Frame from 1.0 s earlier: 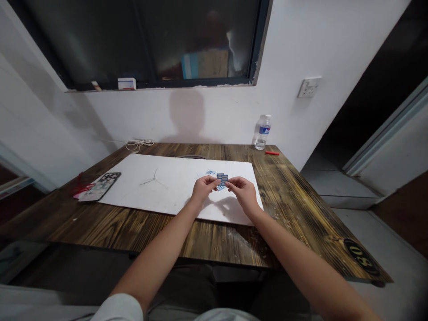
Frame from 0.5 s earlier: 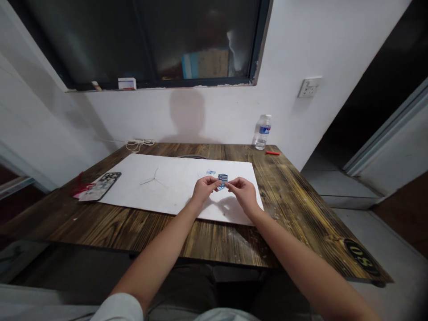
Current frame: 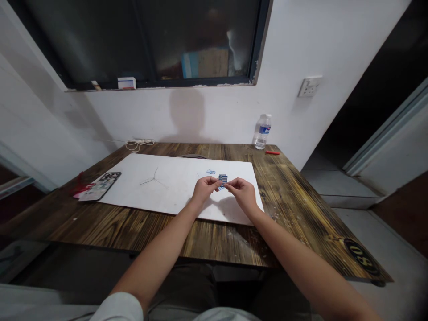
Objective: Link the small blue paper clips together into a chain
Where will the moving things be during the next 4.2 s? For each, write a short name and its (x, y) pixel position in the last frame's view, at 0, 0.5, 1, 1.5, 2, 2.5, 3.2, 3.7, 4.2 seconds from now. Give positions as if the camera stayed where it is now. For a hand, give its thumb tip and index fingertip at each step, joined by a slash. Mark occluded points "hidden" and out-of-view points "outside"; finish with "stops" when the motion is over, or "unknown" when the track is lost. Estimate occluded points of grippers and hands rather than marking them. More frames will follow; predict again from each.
bunch of blue paper clips: (223, 179) (223, 179) (223, 180) (218, 175) (213, 172) stops
left hand: (224, 182)/(221, 183) (225, 183)/(220, 185) (224, 183)/(221, 185) (218, 177)/(216, 179) (214, 174)/(211, 175) stops
right hand: (224, 184)/(227, 187) (224, 184)/(226, 187) (224, 184)/(227, 188) (225, 183)/(227, 185) (223, 188)/(222, 189) (219, 197)/(217, 188) (219, 198)/(217, 191) (221, 197)/(220, 195) unknown

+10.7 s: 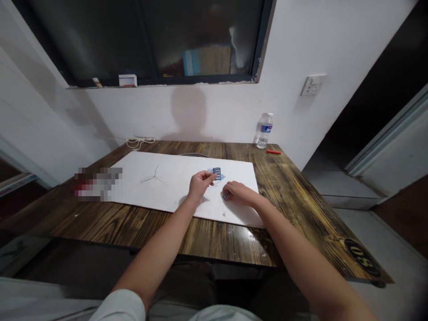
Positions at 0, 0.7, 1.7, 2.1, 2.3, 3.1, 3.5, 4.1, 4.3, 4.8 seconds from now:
bunch of blue paper clips: (217, 173) (216, 172) (217, 174) (221, 178) (223, 179) stops
small blue paper clip strip: (226, 195) (228, 194) (233, 176) (233, 175) (231, 175) (227, 179) (228, 179) (227, 179) hidden hidden
left hand: (218, 175)/(215, 177) (217, 174)/(214, 176) (219, 175)/(215, 178) (223, 179)/(219, 180) (224, 180)/(220, 182) stops
right hand: (228, 198)/(224, 194) (228, 197)/(227, 196) (234, 176)/(233, 176) (233, 176)/(236, 177) (232, 177)/(234, 178) (227, 181)/(230, 182) stops

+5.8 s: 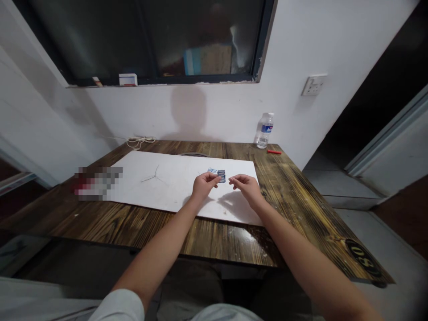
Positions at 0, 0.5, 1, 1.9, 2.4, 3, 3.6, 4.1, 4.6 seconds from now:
bunch of blue paper clips: (221, 176) (215, 171) stops
left hand: (223, 177)/(219, 179) (217, 172)/(213, 175) stops
right hand: (229, 179)/(230, 182) (226, 185)/(227, 187) (225, 178)/(226, 180) (223, 182)/(219, 178) (224, 182)/(221, 181) (223, 183)/(222, 183) (224, 183)/(221, 181) stops

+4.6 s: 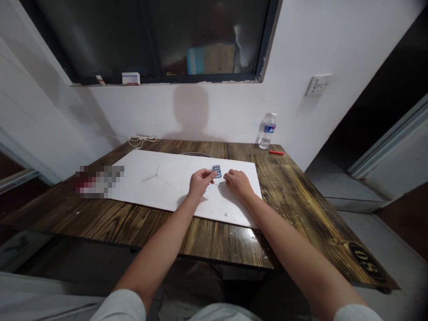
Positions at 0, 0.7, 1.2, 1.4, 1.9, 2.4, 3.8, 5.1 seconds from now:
small blue paper clip strip: (225, 177) (227, 171) (230, 165) (230, 164) (225, 168) (221, 171) hidden hidden
right hand: (229, 180)/(225, 179) (228, 172)/(225, 170) (231, 165)/(231, 165) (231, 163)/(232, 164) (225, 166)/(227, 168) (221, 170)/(224, 172) (225, 171)/(223, 169) (222, 185)/(220, 186)

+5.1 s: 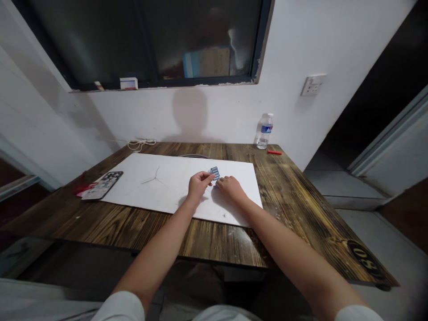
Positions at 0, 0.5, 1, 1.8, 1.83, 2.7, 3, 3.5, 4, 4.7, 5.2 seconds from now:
small blue paper clip strip: (218, 181) (221, 179) (225, 169) (218, 172) (218, 172) hidden hidden hidden hidden hidden hidden
right hand: (221, 187)/(219, 187) (222, 181)/(218, 180) (226, 167)/(225, 168) (219, 171)/(216, 167) (219, 171)/(216, 167) (218, 172)/(218, 173) (219, 171)/(217, 178) (230, 163)/(222, 167) (219, 181)/(217, 177) (217, 189)/(213, 188) (217, 191)/(213, 190)

